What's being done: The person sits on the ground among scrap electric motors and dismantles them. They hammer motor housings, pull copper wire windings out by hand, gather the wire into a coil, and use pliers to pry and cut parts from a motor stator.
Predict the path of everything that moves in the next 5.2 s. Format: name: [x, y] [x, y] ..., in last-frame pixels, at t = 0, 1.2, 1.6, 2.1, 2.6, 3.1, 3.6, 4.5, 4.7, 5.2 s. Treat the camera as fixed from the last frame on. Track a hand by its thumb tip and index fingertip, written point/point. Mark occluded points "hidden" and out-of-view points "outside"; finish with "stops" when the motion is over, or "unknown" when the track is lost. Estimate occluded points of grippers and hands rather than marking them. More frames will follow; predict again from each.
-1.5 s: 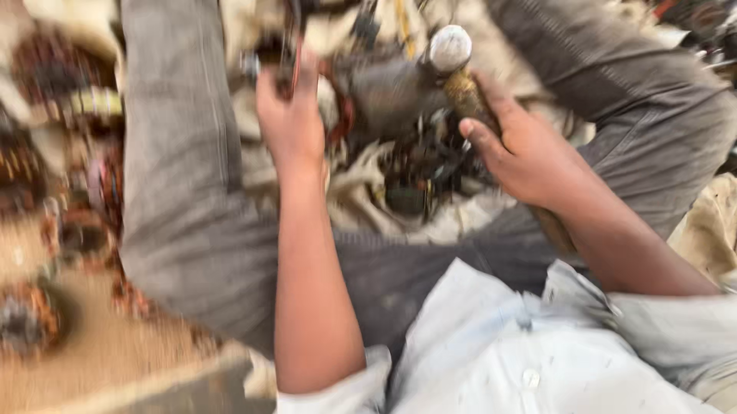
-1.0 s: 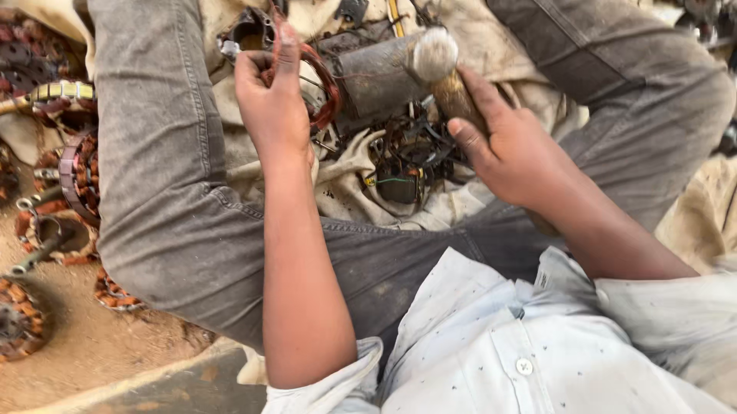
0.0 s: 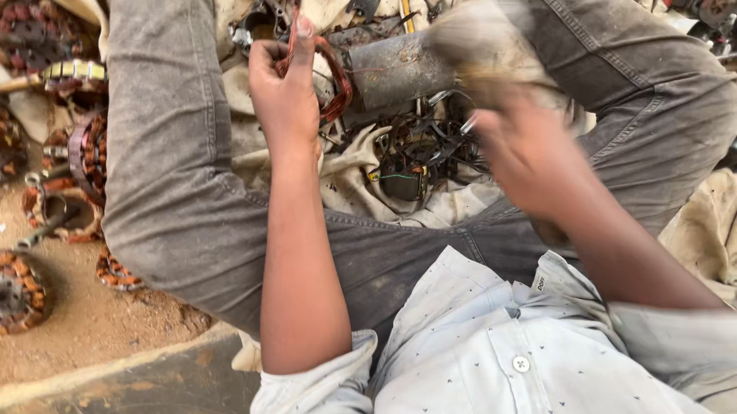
hammer with wooden handle: [493, 86] [477, 101] [526, 80] [495, 34] stops
copper wire coil: [322, 71] [323, 77] [333, 80] [400, 90] [419, 96] [417, 111] [403, 125] [398, 108] [378, 104] [406, 99]
left hand: [302, 28]/[295, 60] [304, 32]/[302, 51] [316, 36]/[310, 54] [388, 74]/[391, 49] [396, 60]/[405, 73] [385, 67]/[391, 78] [374, 70]/[385, 89] [365, 59]/[367, 74] [339, 60]/[344, 77] [375, 63]/[382, 64]
right hand: [480, 115]/[496, 84] [485, 123]/[497, 89] [525, 110]/[548, 45] [417, 103]/[428, 39] [430, 97]/[435, 73] [428, 99]/[424, 80] [428, 116]/[411, 109] [409, 89]/[410, 48] [418, 77]/[419, 64] [412, 87]/[426, 65]

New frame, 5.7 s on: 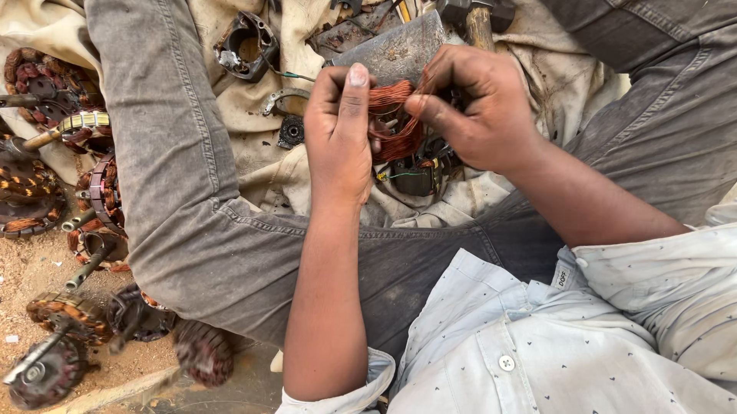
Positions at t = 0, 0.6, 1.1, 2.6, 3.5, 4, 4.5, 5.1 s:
hammer with wooden handle: [479, 29] [479, 29] [479, 29] [479, 29] [479, 29] [481, 74] [566, 53] [414, 85]
copper wire coil: [394, 118] [364, 85] [373, 96] [357, 101] [358, 120] [315, 100] [321, 93] [329, 89]
left hand: [353, 77]/[366, 88] [338, 87]/[341, 41] [365, 94]/[344, 47] [329, 84]/[338, 68] [360, 151]/[343, 83] [322, 123]/[285, 74] [330, 103]/[304, 73] [334, 97]/[309, 68]
right hand: [407, 106]/[431, 100] [393, 154]/[414, 107] [420, 105]/[422, 104] [402, 111]/[396, 107] [436, 91]/[428, 76] [449, 40]/outside [531, 35]/outside [398, 99]/[409, 30]

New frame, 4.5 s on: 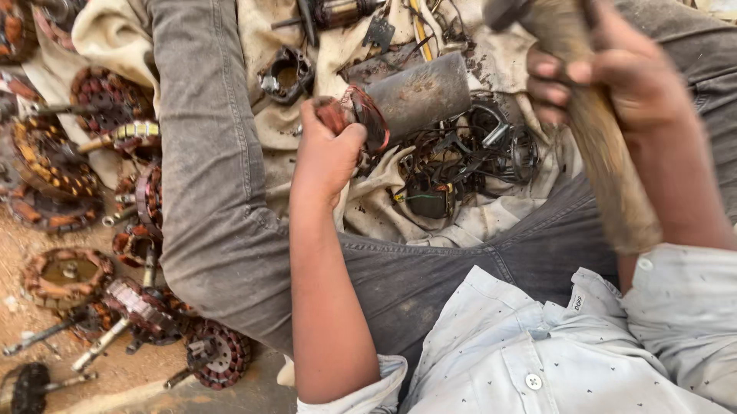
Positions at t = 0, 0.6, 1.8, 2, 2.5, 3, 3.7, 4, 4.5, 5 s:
hammer with wooden handle: [582, 86] [449, 106] [464, 94] [448, 124] [460, 96] [439, 133] [537, 112] [587, 104] [517, 92] [459, 111]
copper wire coil: [351, 117] [359, 115] [365, 105] [367, 108] [377, 111] [377, 126] [383, 107] [377, 97] [377, 96] [384, 109]
left hand: [360, 127]/[337, 100] [364, 122]/[342, 96] [371, 108]/[342, 83] [336, 87]/[332, 67] [345, 82]/[335, 79] [358, 91]/[349, 104] [367, 99]/[350, 83] [364, 85]/[349, 101] [351, 89]/[342, 91] [355, 89]/[340, 86]
right hand: [550, 71]/outside [428, 122]/[440, 64] [451, 111]/[448, 88] [437, 113]/[438, 76] [449, 106]/[446, 70] [438, 152]/[427, 72] [517, 104]/[504, 75] [558, 110]/[529, 87] [513, 94]/[499, 64] [451, 121]/[447, 105]

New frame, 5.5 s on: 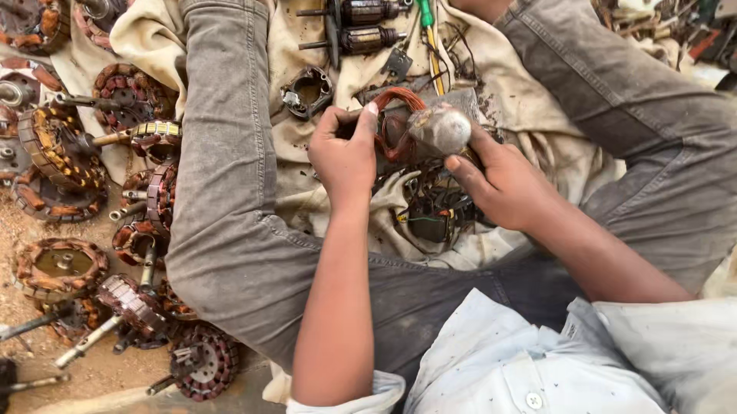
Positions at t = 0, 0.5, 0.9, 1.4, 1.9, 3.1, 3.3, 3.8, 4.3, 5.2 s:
hammer with wooden handle: [461, 149] [454, 149] [495, 163] [448, 170] [458, 166] [551, 133] [477, 140] [555, 147] [537, 126] [537, 126]
copper wire coil: [396, 124] [400, 117] [399, 120] [405, 118] [402, 123] [412, 126] [408, 124] [375, 108] [499, 104] [496, 125]
left hand: [369, 109]/[361, 124] [370, 101]/[360, 117] [376, 102]/[364, 122] [377, 101]/[367, 122] [371, 101]/[368, 117] [384, 102]/[374, 110] [435, 156]/[373, 86] [422, 137]/[364, 81] [445, 185]/[404, 81] [373, 108]/[363, 86]
right hand: [455, 161]/[456, 132] [449, 170]/[460, 124] [454, 178]/[450, 149] [447, 185]/[446, 124] [426, 177]/[427, 117] [525, 146]/[518, 113] [468, 153]/[469, 117] [530, 138]/[563, 87] [534, 102]/[553, 74] [512, 132]/[518, 122]

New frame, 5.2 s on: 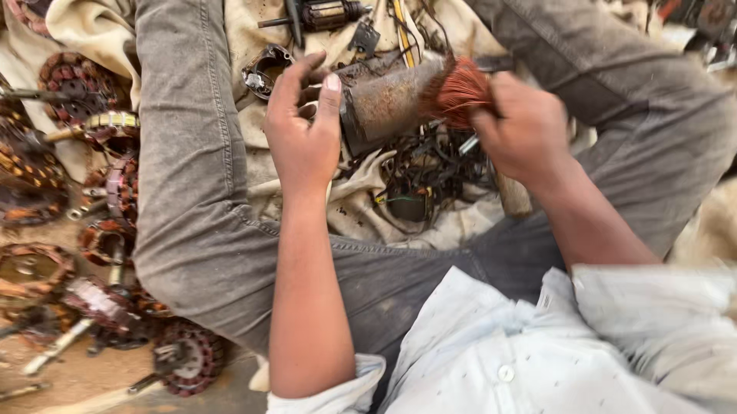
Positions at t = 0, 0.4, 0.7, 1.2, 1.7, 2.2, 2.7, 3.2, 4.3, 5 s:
copper wire coil: [461, 92] [409, 111] [405, 115] [206, 72] [194, 69] [445, 149] [460, 160] [569, 86] [507, 91] [497, 101]
left hand: [332, 80]/[321, 57] [425, 161]/[384, 58] [418, 188]/[382, 73] [210, 90]/[177, 84] [195, 96]/[158, 71] [426, 120]/[428, 123] [449, 132]/[458, 129] [420, 129]/[424, 94] [400, 114]/[373, 92] [425, 119]/[399, 96]
right hand: [477, 98]/[482, 88] [435, 131]/[444, 117] [422, 128]/[411, 101] [377, 114]/[426, 33] [343, 131]/[397, 35] [410, 224]/[482, 100] [411, 188]/[469, 106] [544, 104]/[559, 84] [510, 51]/[502, 50] [471, 89]/[495, 76]

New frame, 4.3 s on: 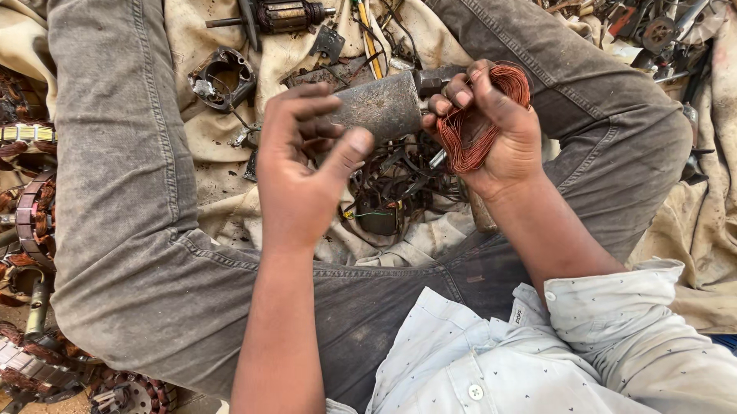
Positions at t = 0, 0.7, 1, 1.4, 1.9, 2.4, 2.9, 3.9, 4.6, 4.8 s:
copper wire coil: [484, 115] [472, 123] [451, 124] [480, 120] [414, 120] [395, 207] [425, 205] hidden [339, 58] [413, 113]
left hand: [372, 139]/[341, 113] [399, 144]/[370, 116] [456, 186]/[404, 116] [443, 181]/[429, 183] [401, 173]/[385, 175] [411, 200]/[375, 187] [401, 169]/[394, 167] [326, 82]/[311, 61] [250, 98]/[282, 39] [308, 124]/[359, 74]
right hand: [487, 74]/[478, 71] [445, 109]/[470, 97] [447, 100]/[443, 82] [502, 57]/[485, 95] [423, 146]/[412, 69] [408, 248]/[364, 168] [453, 242]/[397, 208] outside [326, 105]/[316, 27] [402, 152]/[431, 64]

